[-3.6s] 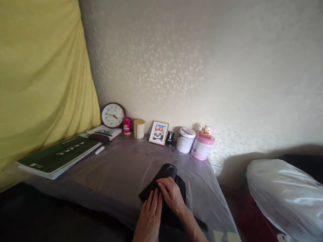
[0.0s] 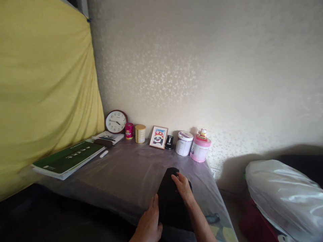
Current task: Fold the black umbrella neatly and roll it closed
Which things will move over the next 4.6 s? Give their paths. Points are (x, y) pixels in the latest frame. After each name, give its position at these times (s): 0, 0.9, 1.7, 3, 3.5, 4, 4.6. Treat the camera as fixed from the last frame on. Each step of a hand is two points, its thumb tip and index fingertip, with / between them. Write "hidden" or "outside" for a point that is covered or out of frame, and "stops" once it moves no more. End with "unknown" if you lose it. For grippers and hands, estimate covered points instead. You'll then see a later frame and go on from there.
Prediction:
left hand: (157, 227)/(160, 193) (153, 224)/(162, 196) (153, 228)/(161, 195) (154, 229)/(160, 195) (152, 223)/(154, 201) (154, 222)/(162, 195) (152, 225)/(159, 196)
right hand: (173, 175)/(173, 175) (163, 184)/(158, 185) (191, 175)/(188, 176) (172, 172)/(171, 175) (161, 176)/(160, 178) (157, 183)/(154, 188) (165, 170)/(161, 172)

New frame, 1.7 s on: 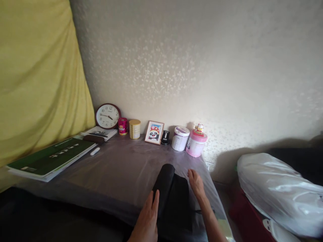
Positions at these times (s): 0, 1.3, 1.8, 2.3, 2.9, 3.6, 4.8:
left hand: (149, 226)/(158, 192) (151, 227)/(157, 192) (148, 221)/(150, 198) (151, 220)/(159, 193) (149, 223)/(155, 193) (149, 219)/(156, 191) (149, 219)/(151, 189)
right hand: (188, 171)/(185, 172) (169, 169)/(168, 171) (158, 173)/(157, 175) (153, 181)/(150, 186) (162, 167)/(158, 168) (183, 186)/(182, 187) (156, 177)/(155, 181)

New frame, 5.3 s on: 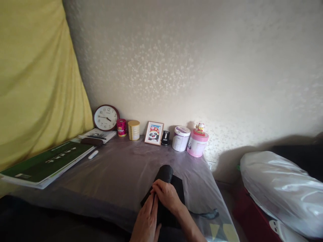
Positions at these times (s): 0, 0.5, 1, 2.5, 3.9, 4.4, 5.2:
left hand: (154, 221)/(158, 196) (152, 224)/(156, 196) (154, 222)/(155, 194) (149, 226)/(149, 196) (149, 222)/(152, 194) (150, 220)/(152, 193) (149, 219)/(149, 193)
right hand: (155, 185)/(152, 189) (159, 175)/(155, 178) (186, 177)/(185, 176) (156, 180)/(155, 182) (176, 169)/(173, 167) (176, 187)/(177, 186) (158, 178)/(160, 174)

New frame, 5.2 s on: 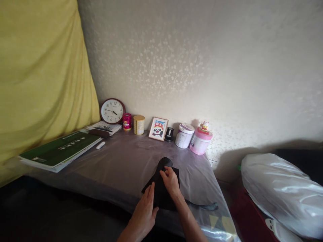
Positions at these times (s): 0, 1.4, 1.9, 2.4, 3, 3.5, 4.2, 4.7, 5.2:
right hand: (162, 171)/(163, 168) (158, 166)/(154, 169) (180, 167)/(177, 165) (175, 175)/(174, 172) (162, 172)/(163, 167) (156, 179)/(151, 181) (157, 183)/(152, 180) (157, 167)/(153, 169) (173, 163)/(172, 160)

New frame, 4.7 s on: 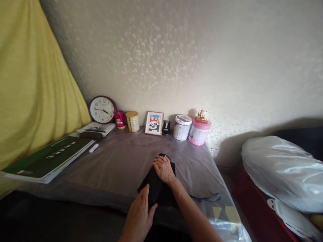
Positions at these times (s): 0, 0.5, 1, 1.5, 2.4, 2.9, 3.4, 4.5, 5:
black folding umbrella: (158, 180) (159, 179) (159, 180) (159, 179) (157, 182) (158, 179) (163, 183) (176, 183) (176, 184)
left hand: (151, 202)/(149, 186) (152, 202)/(149, 186) (151, 200)/(148, 185) (152, 202)/(149, 185) (154, 210)/(159, 214) (160, 223)/(155, 205) (168, 224)/(156, 194) (172, 229)/(165, 187) (171, 232)/(165, 187)
right hand: (155, 164)/(151, 166) (172, 158)/(171, 155) (172, 168)/(167, 165) (168, 167)/(166, 164) (160, 166)/(166, 163) (159, 170)/(162, 167) (166, 171)/(171, 162) (177, 173)/(178, 166) (176, 172)/(177, 166)

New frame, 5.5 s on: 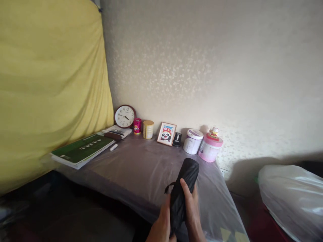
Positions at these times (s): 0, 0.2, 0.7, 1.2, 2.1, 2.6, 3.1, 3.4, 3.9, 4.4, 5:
black folding umbrella: (183, 194) (180, 197) (179, 200) (168, 190) (145, 161) (145, 158) (138, 166) (127, 167) (130, 167) (128, 169) (127, 162)
left hand: (171, 238)/(171, 194) (169, 239)/(170, 194) (178, 241)/(166, 194) (158, 220)/(158, 185) (131, 178)/(143, 164) unknown

